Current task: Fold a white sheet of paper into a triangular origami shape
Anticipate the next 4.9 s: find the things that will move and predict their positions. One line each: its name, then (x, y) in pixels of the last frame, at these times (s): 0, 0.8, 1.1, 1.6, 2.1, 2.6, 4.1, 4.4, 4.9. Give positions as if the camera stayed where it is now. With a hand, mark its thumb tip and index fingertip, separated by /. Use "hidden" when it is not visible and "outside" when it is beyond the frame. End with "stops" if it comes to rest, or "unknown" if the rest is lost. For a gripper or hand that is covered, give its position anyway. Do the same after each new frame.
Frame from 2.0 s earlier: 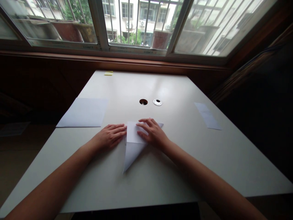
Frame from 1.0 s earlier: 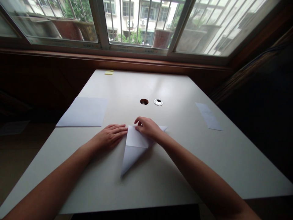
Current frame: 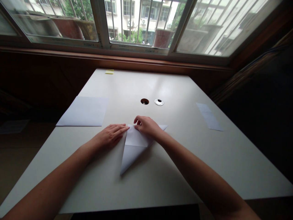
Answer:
left hand: (121, 136)/(130, 129) (122, 136)/(130, 130) (122, 136)/(130, 130) (123, 137)/(130, 131) (123, 136)/(129, 131) (124, 137)/(131, 131) (129, 145)/(135, 131) stops
right hand: (136, 126)/(135, 124) (136, 126)/(134, 125) (135, 126)/(134, 125) (135, 126)/(134, 125) (133, 138)/(133, 135) (138, 152)/(132, 142) (141, 154)/(134, 143) (145, 157)/(137, 146) (166, 143)/(158, 134)

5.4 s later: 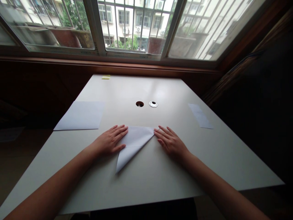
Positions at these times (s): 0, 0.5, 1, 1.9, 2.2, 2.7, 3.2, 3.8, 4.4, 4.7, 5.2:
folded white paper triangle: (134, 142) (134, 141) (134, 142) (134, 143) (132, 141) (154, 109) (156, 112) (155, 117) (143, 128) (141, 133) (142, 133)
right hand: (159, 141)/(153, 132) (144, 161)/(136, 150) (163, 137)/(157, 129) (151, 143)/(142, 140) (145, 140)/(140, 140) (159, 114)/(160, 114) (158, 118)/(160, 117) (158, 119)/(161, 117) (153, 121)/(154, 118) (150, 124)/(150, 117) (148, 124)/(152, 115)

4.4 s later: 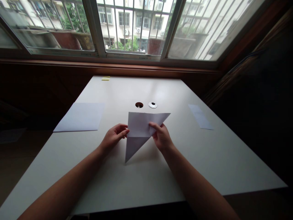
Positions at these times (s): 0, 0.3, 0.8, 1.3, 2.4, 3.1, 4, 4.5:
folded white paper triangle: (141, 129) (138, 134) (139, 134) (143, 135) (137, 146) (137, 144) stops
right hand: (151, 123)/(152, 119) (147, 125)/(148, 119) (145, 126)/(149, 116) (146, 125)/(149, 118) (135, 138)/(134, 128) (144, 131)/(146, 121) (150, 122)/(152, 115) (151, 124)/(149, 114)

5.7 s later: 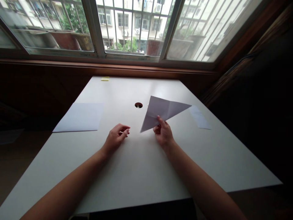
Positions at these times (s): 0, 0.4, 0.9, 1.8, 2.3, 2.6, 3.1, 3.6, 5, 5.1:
folded white paper triangle: (161, 111) (155, 114) (148, 118) (148, 127) (146, 128) (145, 129) (143, 129) (143, 130) stops
left hand: (129, 131)/(131, 129) (133, 135)/(136, 133) (127, 129)/(125, 133) (132, 142)/(138, 139) (133, 143)/(137, 138) (132, 144)/(135, 137) (133, 144)/(133, 137) (133, 142)/(132, 141) (131, 138)/(133, 131) (131, 138)/(133, 131)
right hand: (159, 117)/(160, 120) (153, 120)/(154, 122) (161, 118)/(163, 115) (137, 138)/(133, 128) (139, 142)/(133, 134) (143, 147)/(136, 138) (163, 149)/(157, 138) (176, 145)/(169, 137) (159, 142)/(155, 137) (158, 142)/(153, 136)

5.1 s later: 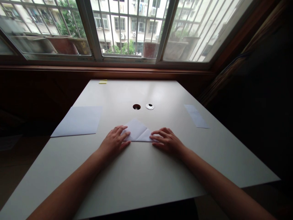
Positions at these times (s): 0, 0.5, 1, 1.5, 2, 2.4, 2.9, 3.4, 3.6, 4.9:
folded white paper triangle: (138, 133) (136, 133) (130, 132) (130, 131) (127, 130) (125, 129) (126, 128) (126, 128) (127, 127) (143, 125)
left hand: (129, 141)/(130, 133) (129, 141)/(131, 134) (130, 142)/(134, 138) (131, 142)/(133, 140) (132, 141)/(136, 138) (130, 138)/(135, 135) (130, 138)/(135, 134) (129, 137)/(134, 133) (129, 137)/(134, 132) (122, 131)/(124, 129)
right hand: (155, 144)/(150, 137) (146, 143)/(141, 137) (143, 145)/(138, 134) (149, 139)/(143, 136) (147, 140)/(143, 136) (152, 137)/(150, 131) (153, 135)/(151, 131) (155, 134)/(153, 132) (156, 132)/(155, 131) (169, 122)/(169, 121)

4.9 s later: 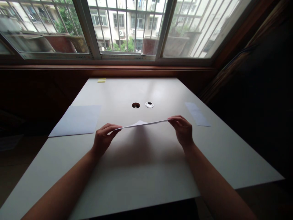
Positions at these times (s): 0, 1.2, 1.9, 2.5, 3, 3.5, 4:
folded white paper triangle: (142, 124) (146, 131) (135, 138) (134, 144) (140, 148) stops
left hand: (120, 131)/(122, 128) (132, 140)/(137, 132) (127, 133)/(127, 124) (128, 141)/(130, 132) (130, 145)/(134, 137) (133, 149)/(136, 135) (133, 148)/(136, 135)
right hand: (169, 121)/(169, 120) (155, 128)/(155, 131) (150, 137)/(147, 132) (145, 144)/(141, 137) (149, 135)/(144, 130) (147, 133)/(145, 127) (146, 134)/(145, 129)

